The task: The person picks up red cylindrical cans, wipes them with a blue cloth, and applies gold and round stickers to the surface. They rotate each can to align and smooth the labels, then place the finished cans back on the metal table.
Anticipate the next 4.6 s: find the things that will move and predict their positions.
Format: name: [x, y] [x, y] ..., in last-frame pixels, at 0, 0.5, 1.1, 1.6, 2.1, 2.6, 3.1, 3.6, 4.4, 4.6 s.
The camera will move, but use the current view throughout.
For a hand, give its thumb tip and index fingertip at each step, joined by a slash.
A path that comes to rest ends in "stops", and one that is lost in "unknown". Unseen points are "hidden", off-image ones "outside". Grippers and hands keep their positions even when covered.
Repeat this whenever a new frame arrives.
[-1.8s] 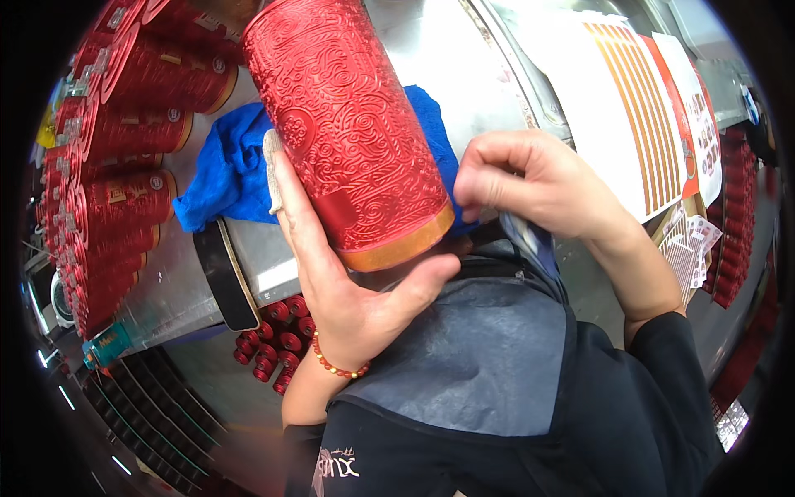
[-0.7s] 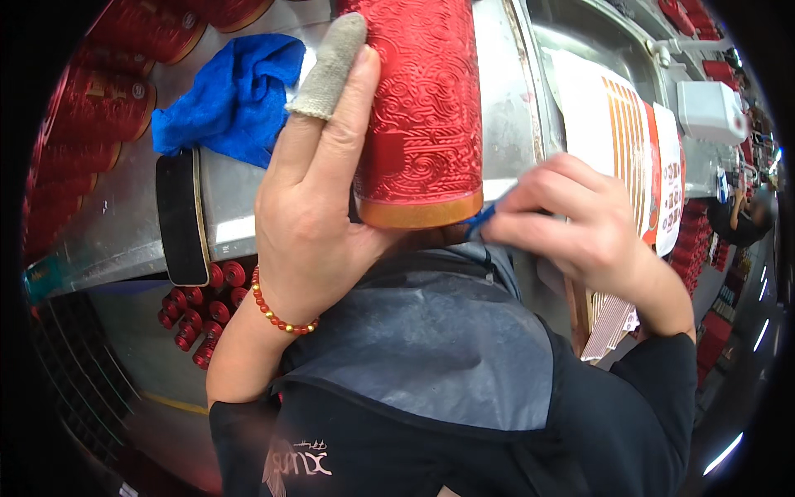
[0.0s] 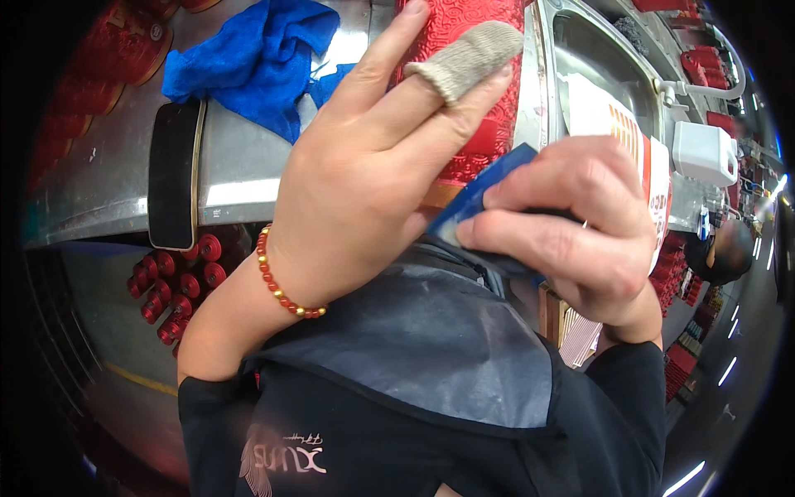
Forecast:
red embossed bottle: [472, 87] [457, 93] [448, 94] [468, 65] [469, 74] [477, 68] [470, 62] [445, 82] [458, 74] [464, 75]
blue cloth-covered squeegee: [482, 205] [505, 220] [485, 257] [489, 222] [487, 228] [488, 230] [488, 229] [490, 226] [495, 210] [487, 220]
left hand: [439, 124]/[496, 69] [436, 188]/[460, 58] [428, 191]/[400, 45] [510, 90]/outside [518, 83]/outside [522, 68]/outside [497, 71]/outside [499, 57]/outside [515, 77]/outside [514, 84]/outside
right hand: [510, 256]/[483, 224] [521, 227]/[507, 208] [509, 258]/[488, 242] [509, 242]/[498, 208] [501, 242]/[492, 213] [503, 242]/[491, 217] [513, 236]/[493, 214] [501, 246]/[493, 214] [501, 248]/[497, 208] [503, 241]/[492, 208]

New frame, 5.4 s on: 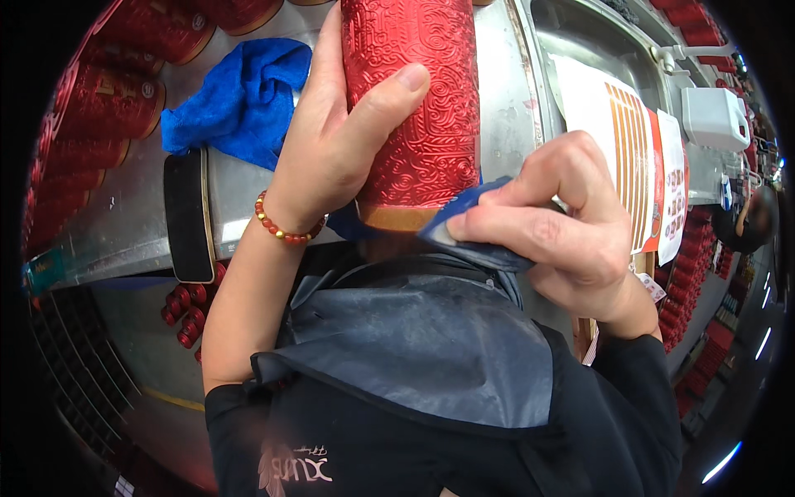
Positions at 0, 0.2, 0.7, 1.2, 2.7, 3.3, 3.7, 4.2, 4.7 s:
red embossed bottle: [410, 106] [414, 106] [414, 104] [410, 101] [418, 93] [411, 96] [417, 83] [399, 93] [402, 87]
blue cloth-covered squeegee: [466, 226] [493, 249] [487, 236] [501, 241] [471, 238] [474, 250] [479, 238] [501, 206] [501, 201]
left hand: [404, 66]/[378, 8] [397, 71]/[378, 15] [430, 63]/[394, 1] [392, 60]/[374, 20] [453, 71]/outside [436, 59]/outside [443, 67]/outside [392, 59]/[378, 21] [417, 103]/[354, 28]
right hand: [500, 243]/[466, 214] [516, 249]/[488, 226] [511, 249]/[485, 237] [503, 262]/[488, 231] [491, 270]/[458, 242] [493, 253]/[471, 231] [485, 261]/[471, 232] [479, 214]/[490, 194] [492, 199]/[500, 186]

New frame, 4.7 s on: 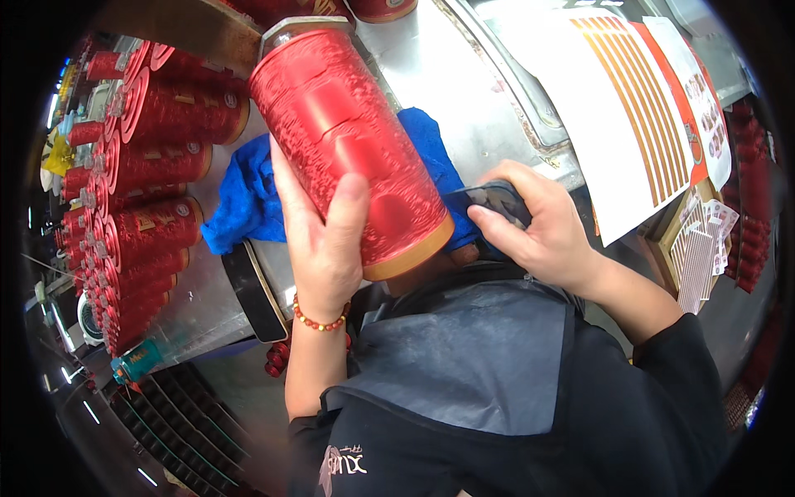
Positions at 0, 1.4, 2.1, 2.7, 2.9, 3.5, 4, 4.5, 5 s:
red embossed bottle: [350, 152] [347, 153] [327, 151] [336, 155] [331, 149] [341, 151] [346, 149] [328, 148] [310, 151]
blue cloth-covered squeegee: [491, 207] [471, 257] [440, 249] [467, 274] [432, 259] [452, 256] [452, 260] [441, 263] [723, 171]
left hand: [354, 170]/[298, 116] [309, 146]/[308, 112] [266, 166]/[307, 130] [321, 156]/[261, 117] [349, 153]/[286, 100] [347, 122]/[298, 86] [360, 131]/[286, 87] [303, 134]/[274, 97] [254, 167]/[284, 143]
right hand: [479, 210]/[485, 193] [484, 246]/[454, 243] [462, 238]/[425, 238] [477, 261]/[457, 268] [449, 256]/[419, 251] [472, 239]/[436, 248] [474, 244]/[437, 246] [449, 265]/[444, 258] [731, 134]/[722, 142]

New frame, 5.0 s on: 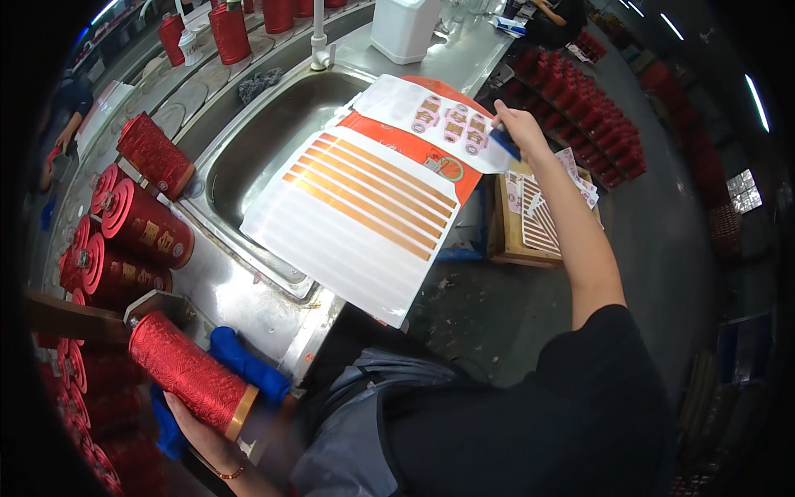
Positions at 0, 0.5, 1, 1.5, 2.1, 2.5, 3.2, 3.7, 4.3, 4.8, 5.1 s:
blue cloth-covered squeegee: [507, 144] [518, 133] [430, 108] [193, 393] [201, 353] [202, 349] [204, 354] [202, 351] stops
clear label with gold characters: hidden hidden [368, 105] [181, 407] [198, 366] stops
left hand: [163, 395]/[174, 372] [174, 401]/[167, 382] [188, 384]/[174, 360] [170, 387]/[159, 351] [242, 389]/[171, 369] [239, 388]/[172, 367] [245, 397]/[171, 367] [236, 392]/[170, 367] [225, 388]/[172, 365] stops
right hand: [490, 109]/[490, 123] [493, 124]/[500, 125] [378, 94]/[378, 80] [172, 397]/[155, 374] [175, 355]/[164, 342] stops

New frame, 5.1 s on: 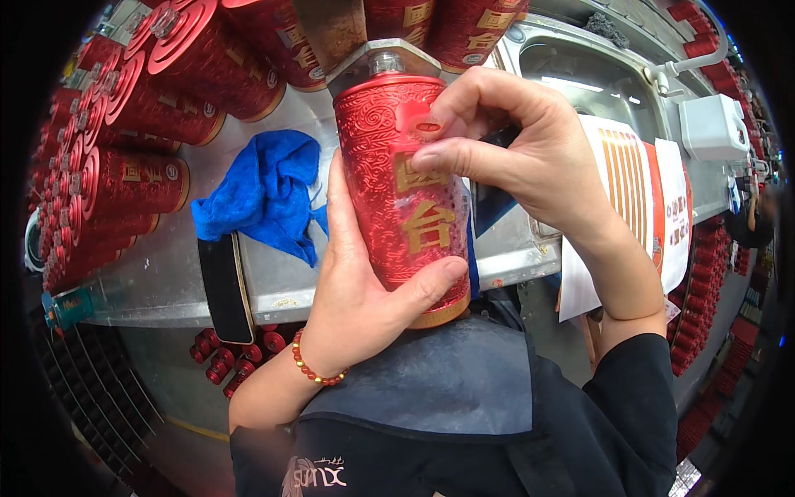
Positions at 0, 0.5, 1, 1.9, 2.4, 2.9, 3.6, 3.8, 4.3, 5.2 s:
blue cloth-covered squeegee: [492, 207] [489, 206] [489, 202] [488, 193] [490, 204] [493, 204] [495, 190] [498, 204] [596, 105] [644, 278]
clear label with gold characters: [427, 205] [425, 208] [427, 205] [422, 209] [419, 207] [419, 208] [420, 204] [421, 204] [548, 80] [534, 264]
left hand: [461, 264]/[347, 149] [457, 255]/[349, 146] [422, 207]/[354, 130] [418, 168]/[352, 105] [391, 133]/[338, 90] [396, 126]/[350, 81] [374, 153]/[326, 106] [372, 183]/[316, 103] [307, 222]/[270, 145] [390, 216]/[363, 141]
right hand: [421, 168]/[432, 136] [417, 170]/[430, 136] [422, 157]/[427, 128] [416, 137]/[425, 122] [418, 143]/[429, 75] [415, 148]/[417, 79] [426, 136]/[430, 113] [427, 143]/[436, 129] [573, 57]/[567, 49] [577, 265]/[580, 209]

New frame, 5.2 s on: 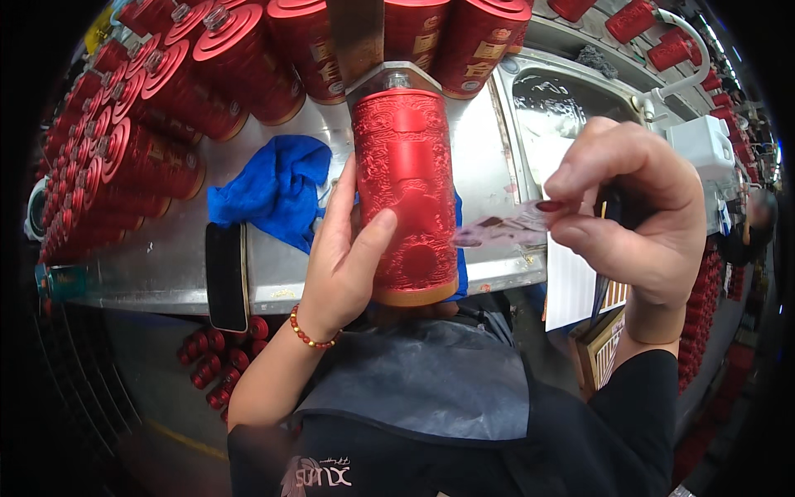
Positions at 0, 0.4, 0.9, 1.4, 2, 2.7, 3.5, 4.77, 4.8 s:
red embossed bottle: [406, 193] [404, 195] [404, 195] [405, 192] [403, 192] [403, 192] [401, 185] [407, 176] [407, 176]
blue cloth-covered squeegee: [605, 230] [558, 246] [511, 227] [477, 189] [474, 194] [470, 194] [470, 196] [479, 202] [479, 203]
clear label with gold characters: [509, 224] [460, 191] [424, 197] [419, 187] [418, 191] [417, 193] stops
left hand: [391, 201]/[371, 146] [460, 266]/[384, 128] [428, 254]/[409, 188] [437, 261]/[351, 159] [434, 267]/[348, 162] [433, 262]/[350, 164] [410, 203]/[337, 123] [395, 120]/[375, 89] [395, 118]/[375, 89]
right hand: [546, 225]/[542, 176] [493, 210]/[487, 152] [454, 163]/[441, 111] [431, 131]/[421, 88] [429, 140]/[417, 93] [425, 142]/[414, 93] [425, 139]/[416, 91] [415, 151]/[418, 99] [416, 151]/[417, 100]

